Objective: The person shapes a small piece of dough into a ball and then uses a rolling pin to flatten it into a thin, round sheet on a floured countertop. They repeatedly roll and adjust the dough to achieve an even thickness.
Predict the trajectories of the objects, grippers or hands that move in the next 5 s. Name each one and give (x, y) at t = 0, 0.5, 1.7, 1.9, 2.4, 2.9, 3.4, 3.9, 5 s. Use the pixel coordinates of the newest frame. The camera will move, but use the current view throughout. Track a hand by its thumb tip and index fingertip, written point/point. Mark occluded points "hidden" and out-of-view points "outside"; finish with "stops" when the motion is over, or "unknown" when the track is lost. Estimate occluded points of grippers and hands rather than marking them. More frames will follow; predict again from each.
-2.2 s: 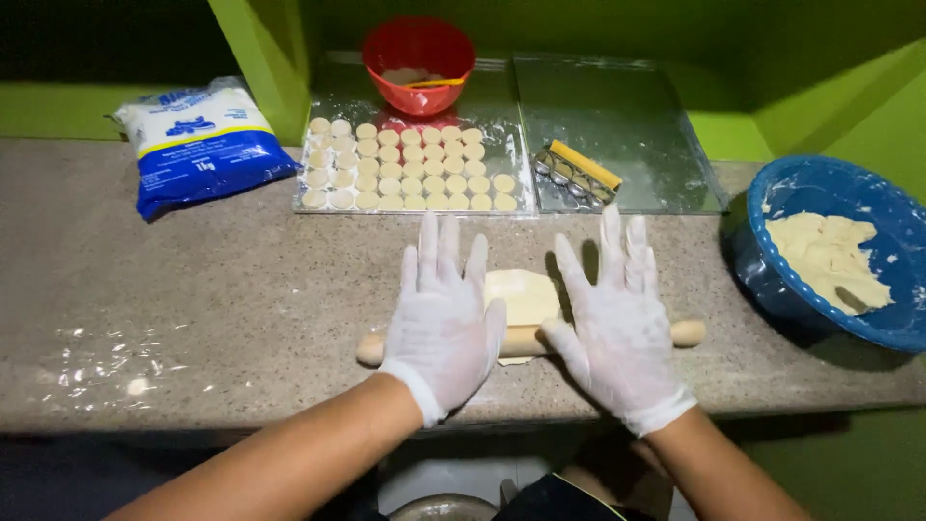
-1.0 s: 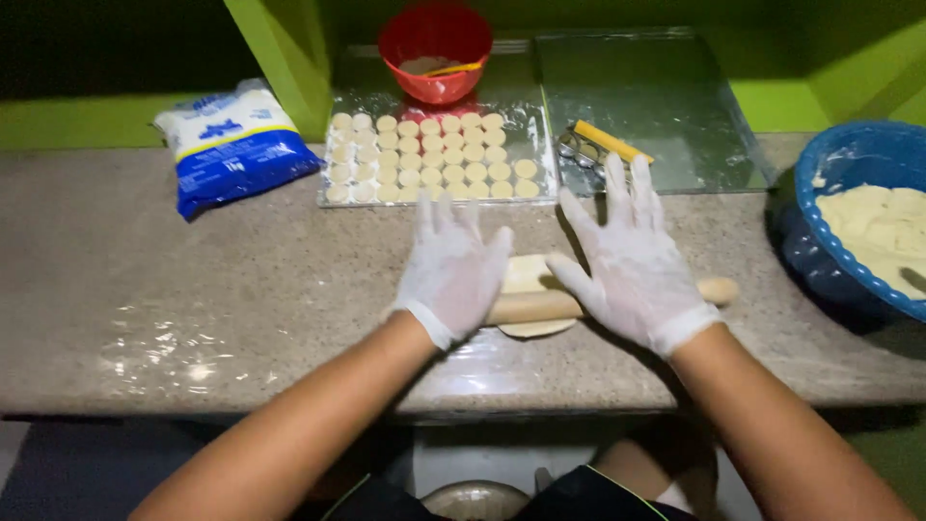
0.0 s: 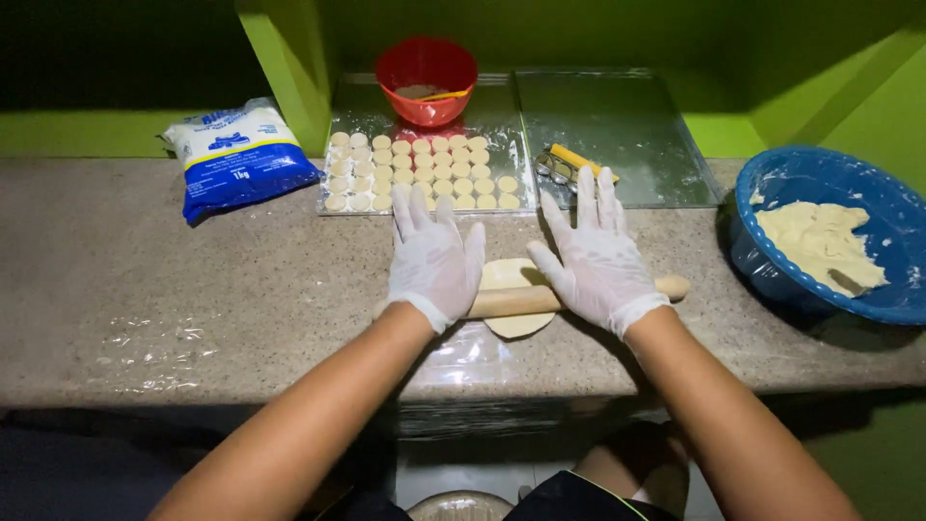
wooden rolling pin: (530, 300) (532, 301) (535, 289) (531, 274) (539, 308) (544, 328) (445, 257) (435, 258) (529, 275)
flattened piece of dough: (515, 295) (516, 288) (524, 290) (522, 293) (527, 295) (532, 305) (517, 304) (530, 311) (510, 280)
left hand: (482, 236)/(442, 204) (477, 230)/(441, 193) (514, 221)/(474, 178) (502, 193)/(459, 159) (530, 279)/(490, 222) (502, 349)/(485, 321) (398, 327)/(393, 316) (394, 330)/(390, 318) (485, 299)/(479, 263)
right hand: (525, 250)/(544, 199) (526, 260)/(545, 206) (527, 245)/(537, 195) (525, 210)/(545, 171) (532, 281)/(550, 235) (557, 386)/(559, 324) (523, 289)/(491, 261) (526, 299)/(527, 294) (578, 222)/(590, 222)

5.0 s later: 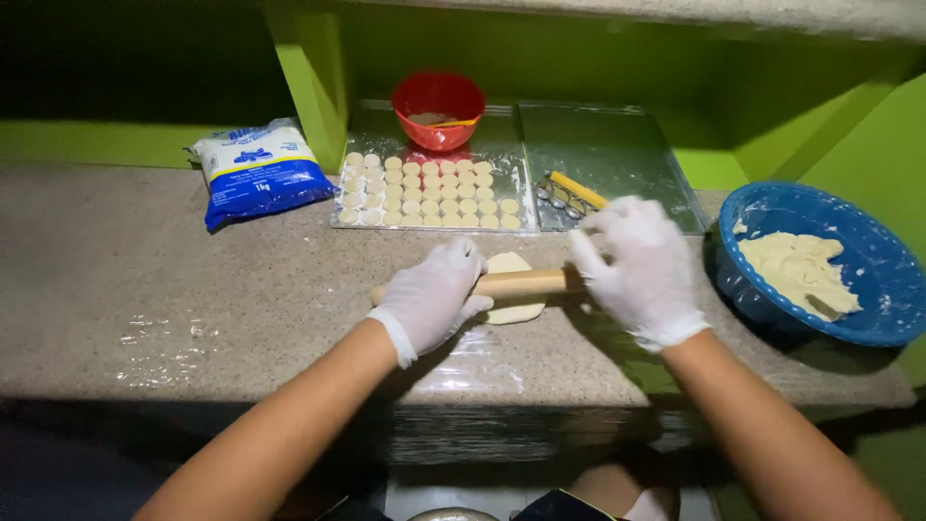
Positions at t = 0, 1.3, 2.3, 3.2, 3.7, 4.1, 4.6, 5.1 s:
wooden rolling pin: (527, 284) (513, 290) (515, 296) (518, 326) (519, 326) (518, 341) (512, 298) (514, 297)
left hand: (486, 304)/(482, 272) (476, 269)/(465, 237) (490, 260)/(479, 214) (505, 313)/(486, 267) (476, 283)/(465, 236) (481, 311)/(472, 260) (459, 245)/(448, 205) (473, 245)/(454, 201)
right hand: (573, 236)/(584, 237) (541, 275)/(531, 240) (507, 241)/(514, 203) (510, 303)/(523, 257) (509, 298)/(522, 254) (520, 330)/(536, 274) (501, 240)/(515, 205) (499, 246)/(515, 205)

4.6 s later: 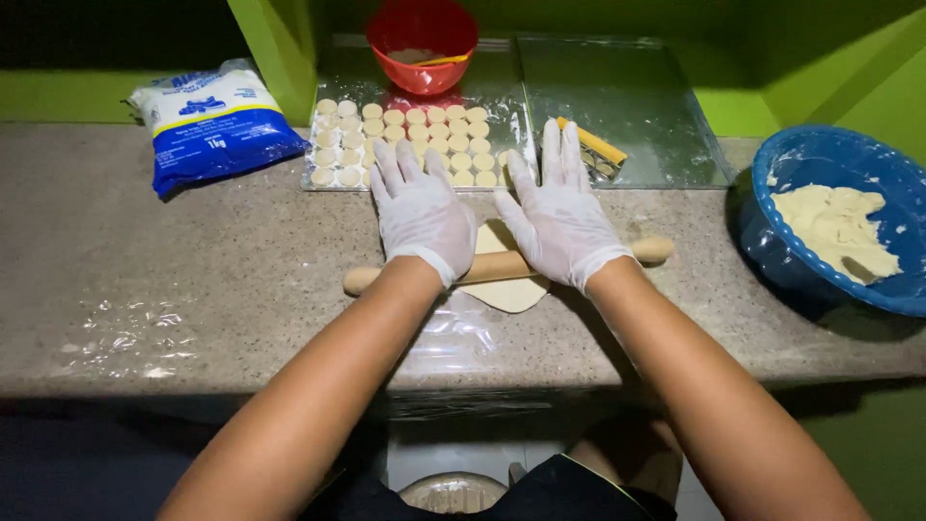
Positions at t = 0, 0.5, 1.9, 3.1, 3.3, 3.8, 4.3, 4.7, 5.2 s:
wooden rolling pin: (509, 265) (512, 264) (524, 289) (537, 342) (539, 337) (534, 317) (550, 327) (542, 335) (531, 320)
blue plastic bowl of dough: (843, 224) (843, 224) (843, 224) (843, 224) (843, 224) (859, 222) (861, 186) (867, 240) outside
left hand: (448, 205)/(433, 156) (463, 204)/(440, 152) (491, 237)/(458, 197) (471, 357)/(476, 315) (477, 356)/(474, 314) (451, 351)/(455, 309) (454, 356)/(459, 324) (454, 359)/(450, 328) (471, 338)/(461, 302)
right hand: (496, 198)/(512, 155) (494, 206)/(512, 154) (514, 264)/(531, 202) (631, 360)/(630, 316) (637, 358)/(633, 315) (807, 290)/(839, 269) (807, 264)/(840, 236) (810, 308)/(841, 299) (880, 330)/(925, 305)

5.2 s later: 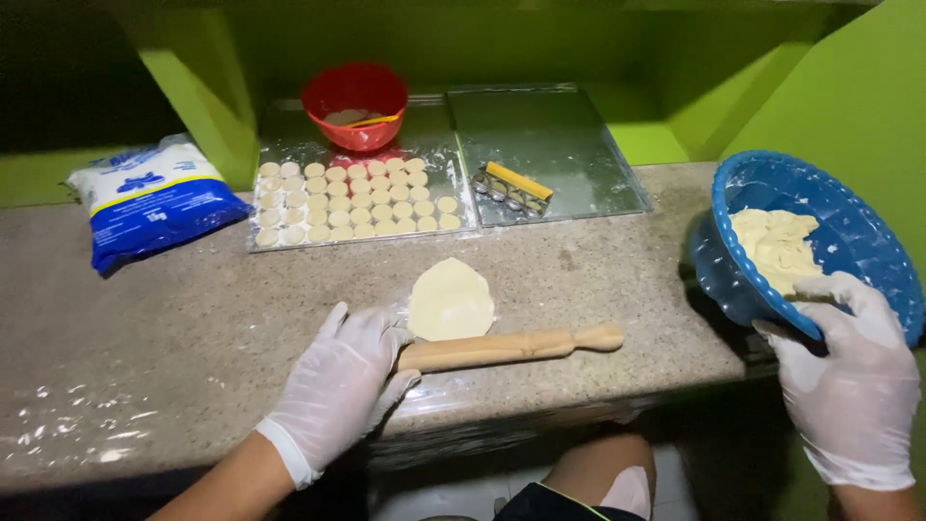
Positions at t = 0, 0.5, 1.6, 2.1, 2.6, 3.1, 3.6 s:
wooden rolling pin: (469, 352) (489, 334) (489, 334) (489, 334) (481, 344) (447, 325) (447, 297)
blue plastic bowl of dough: (810, 250) (832, 279) (841, 290) (769, 238) (748, 244) stops
left hand: (416, 376)/(404, 343) (642, 355)/(623, 317) (715, 254)/(730, 211) (620, 351)/(586, 329) (397, 386)/(390, 345) (358, 340)/(347, 330) (348, 340)/(346, 294)
right hand: (762, 325)/(791, 299) (798, 359)/(822, 342) (822, 373)/(837, 344) (741, 308)/(753, 294) (678, 350)/(770, 265) (498, 328)/(495, 296) (528, 302)/(552, 245)

